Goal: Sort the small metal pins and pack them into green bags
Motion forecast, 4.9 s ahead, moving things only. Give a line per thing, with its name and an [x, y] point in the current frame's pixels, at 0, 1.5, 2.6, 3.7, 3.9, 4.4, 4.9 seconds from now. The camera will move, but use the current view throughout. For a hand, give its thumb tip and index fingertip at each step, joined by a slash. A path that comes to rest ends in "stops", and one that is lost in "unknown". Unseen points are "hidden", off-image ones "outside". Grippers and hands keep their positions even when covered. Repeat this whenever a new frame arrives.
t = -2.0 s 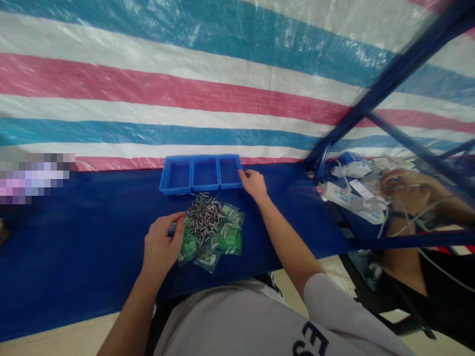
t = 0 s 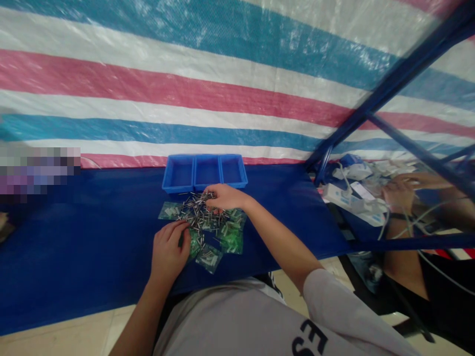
pile of small metal pins: [199, 212] [204, 200] [205, 209] [206, 218] stops
small green plastic bag: [209, 257] hidden [211, 200] [208, 195] [206, 198] stops
small green plastic bag: [194, 242] [197, 216] hidden hidden hidden hidden hidden
small green plastic bag: [232, 239] [214, 212] hidden [220, 218] stops
small green plastic bag: [171, 211] [170, 200] [167, 206] stops
left hand: [188, 231]/[190, 225] [205, 219]/[196, 199] [207, 223]/[201, 205] [199, 207]/[204, 199] [198, 203]/[200, 198] [200, 201]/[196, 190] [199, 204]/[199, 200]
right hand: [207, 203]/[201, 200] [208, 221]/[212, 197] [206, 200]/[205, 197] [218, 197]/[213, 192] [213, 200]/[212, 194] [214, 198]/[214, 192] [215, 198]/[214, 197]

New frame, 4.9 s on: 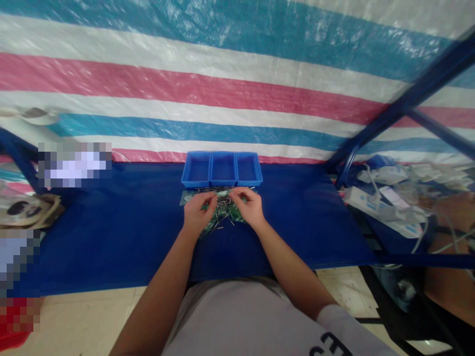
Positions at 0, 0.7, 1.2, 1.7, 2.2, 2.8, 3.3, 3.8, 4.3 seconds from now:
small green plastic bag: [222, 195] [222, 195] [221, 195] [198, 198] [200, 163] stops
small green plastic bag: hidden hidden hidden hidden [201, 225] [201, 225] [201, 225] [200, 225] [209, 207]
left hand: [215, 198]/[215, 195] [214, 197]/[214, 193] [214, 197]/[212, 193] [203, 192]/[202, 191] [192, 163]/[189, 161] [199, 172]/[206, 171] [194, 167]/[199, 163] [191, 187]/[193, 187] [199, 193]/[202, 190]
right hand: [230, 194]/[230, 193] [229, 196]/[229, 193] [229, 196]/[234, 194] [229, 197]/[228, 192] [232, 195]/[228, 194] [233, 194]/[228, 194] [225, 203]/[219, 201] [202, 235]/[200, 214] [213, 210]/[211, 200]

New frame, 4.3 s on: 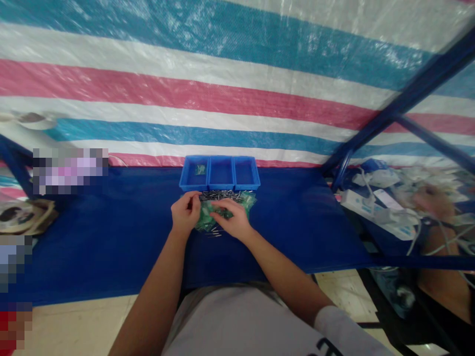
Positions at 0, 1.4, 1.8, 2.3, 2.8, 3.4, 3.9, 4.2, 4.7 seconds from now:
small green plastic bag: [207, 211] [195, 187] [214, 195] [220, 198] [221, 198] [222, 195] [222, 195] [222, 196] [220, 193]
left hand: [197, 197]/[200, 194] [187, 193]/[186, 193] [207, 204]/[206, 201] [209, 202]/[208, 199] [212, 200]/[211, 194] [213, 200]/[215, 196] [214, 200]/[214, 195] [214, 200]/[216, 198] [209, 202]/[212, 195]
right hand: [212, 214]/[209, 203] [196, 250]/[199, 247] [222, 203]/[222, 203] [228, 199]/[229, 196] [229, 198]/[228, 197] [231, 196]/[232, 195] [230, 196]/[229, 195] stops

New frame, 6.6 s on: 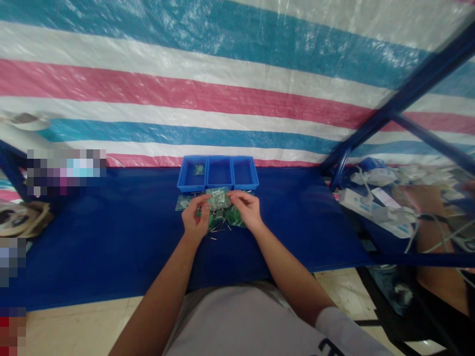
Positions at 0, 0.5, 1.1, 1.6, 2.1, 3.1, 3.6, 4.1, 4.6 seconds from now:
left hand: [207, 204]/[209, 197] [212, 202]/[208, 196] [216, 204]/[218, 201] [213, 205]/[213, 199] [214, 204]/[213, 204] [212, 203]/[212, 199] [212, 205]/[214, 203] [215, 205]/[216, 201] [215, 203]/[216, 198]

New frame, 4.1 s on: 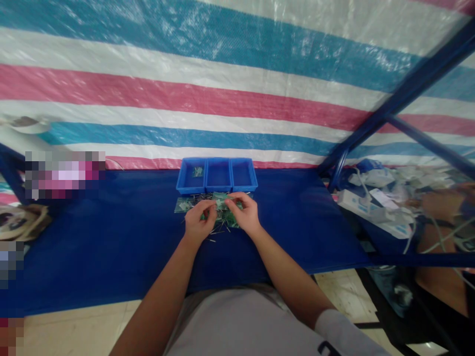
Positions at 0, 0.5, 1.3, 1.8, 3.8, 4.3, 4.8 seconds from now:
small green plastic bag: [220, 200] [220, 201] [218, 195] [192, 175] [196, 183] stops
left hand: [214, 207]/[215, 204] [214, 205]/[215, 200] [212, 204]/[212, 202] [188, 180]/[188, 176] [106, 183]/[101, 178] [145, 173]/[153, 172] [188, 200]/[196, 202]
right hand: [226, 201]/[228, 196] [224, 202]/[223, 200] [225, 202]/[223, 201] [227, 200]/[224, 198] [227, 201]/[222, 202] [216, 213]/[210, 210] [202, 235]/[199, 214]

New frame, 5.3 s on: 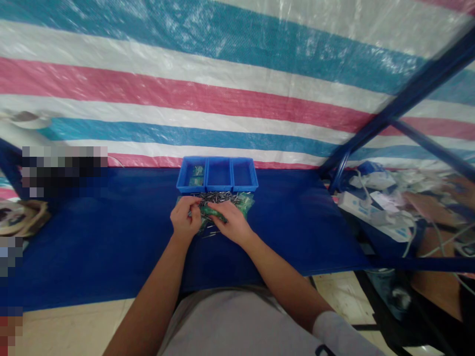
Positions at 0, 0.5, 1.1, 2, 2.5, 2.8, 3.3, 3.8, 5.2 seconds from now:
small green plastic bag: [210, 212] [217, 202] [217, 201] [217, 198] [216, 194] [218, 197] stops
left hand: [195, 203]/[201, 201] [206, 205]/[208, 201] [208, 203]/[208, 201] [208, 203]/[209, 200] [208, 204]/[209, 202] [208, 204]/[208, 201] [208, 203]/[206, 202] [206, 202]/[205, 198] [208, 202]/[205, 191]
right hand: [212, 216]/[204, 203] [223, 204]/[220, 197] [229, 197]/[229, 187] [226, 200]/[226, 199] [226, 201]/[227, 200] [226, 200]/[229, 196] [225, 200]/[226, 200] [225, 201]/[224, 199] [226, 200]/[227, 194]

